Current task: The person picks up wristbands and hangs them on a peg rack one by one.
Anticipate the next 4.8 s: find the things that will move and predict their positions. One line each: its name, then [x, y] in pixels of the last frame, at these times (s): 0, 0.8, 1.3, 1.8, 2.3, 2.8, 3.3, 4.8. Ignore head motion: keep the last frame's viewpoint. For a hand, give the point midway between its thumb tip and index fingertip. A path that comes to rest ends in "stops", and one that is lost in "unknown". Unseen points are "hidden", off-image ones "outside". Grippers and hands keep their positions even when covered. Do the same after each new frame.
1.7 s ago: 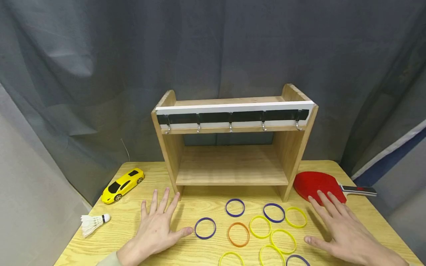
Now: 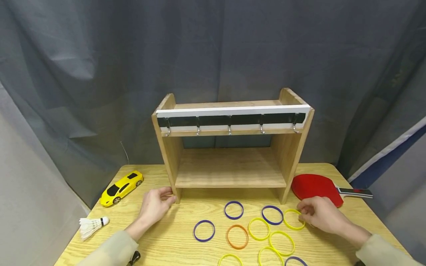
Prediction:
yellow wristband: [294, 219] [294, 220] [293, 217] [282, 213] [266, 207] [245, 200] [229, 178] [177, 140]
right hand: [302, 212] [300, 211] [302, 206] [292, 205] [277, 199] [258, 193] [244, 172] [198, 141]

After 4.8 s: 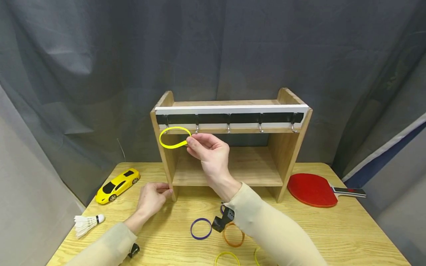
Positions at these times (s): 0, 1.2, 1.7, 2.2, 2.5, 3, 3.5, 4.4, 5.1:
yellow wristband: [278, 241] [278, 241] [278, 241] [278, 241] [278, 241] [278, 241] [278, 241] [278, 237] [275, 228]
right hand: [197, 139] [190, 144] [199, 150] [242, 176] [265, 193] [280, 217] [282, 228] [284, 225] [283, 217]

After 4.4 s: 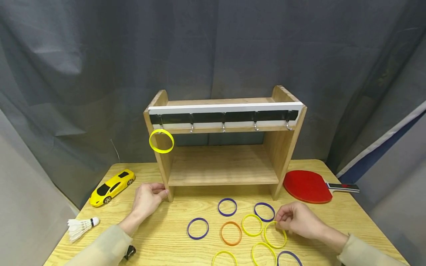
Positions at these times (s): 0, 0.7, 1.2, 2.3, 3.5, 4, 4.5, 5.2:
yellow wristband: [275, 235] [271, 226] [259, 220] [223, 210] [185, 172] [172, 156] [166, 140] [164, 142]
right hand: [281, 222] [279, 214] [268, 210] [236, 201] [203, 165] [192, 153] [184, 142] [181, 146]

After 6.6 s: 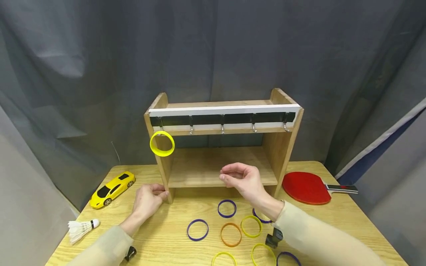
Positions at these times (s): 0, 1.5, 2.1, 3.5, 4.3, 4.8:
blue wristband: [288, 261] [289, 261] [289, 260] [240, 208] [210, 167] [198, 149]
right hand: [228, 174] [285, 252] [286, 249] [249, 197] [224, 158] [217, 142]

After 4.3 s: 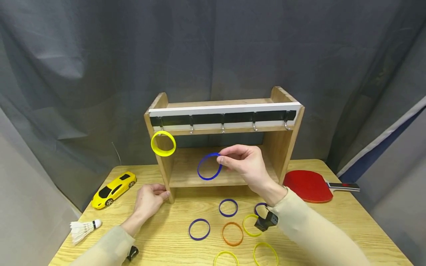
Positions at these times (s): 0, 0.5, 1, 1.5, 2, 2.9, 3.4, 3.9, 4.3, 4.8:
blue wristband: [210, 166] [199, 149] [192, 140] stops
yellow wristband: [266, 255] [266, 255] [266, 255] [266, 255] [266, 255] [266, 255] [266, 255] [266, 254] [267, 254] [262, 245]
right hand: [225, 157] [218, 141] [211, 136] [210, 140] [210, 145] [261, 218] [269, 242] [270, 243] [270, 243] [266, 231]

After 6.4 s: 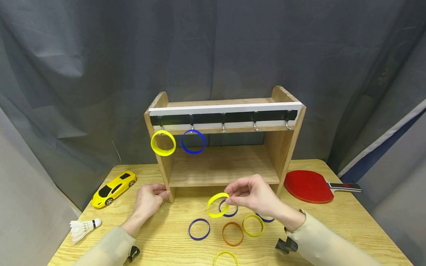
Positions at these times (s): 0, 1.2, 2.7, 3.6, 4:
yellow wristband: [218, 205] [199, 157] [194, 141] stops
right hand: [233, 197] [219, 155] [212, 143] [230, 163] [258, 193]

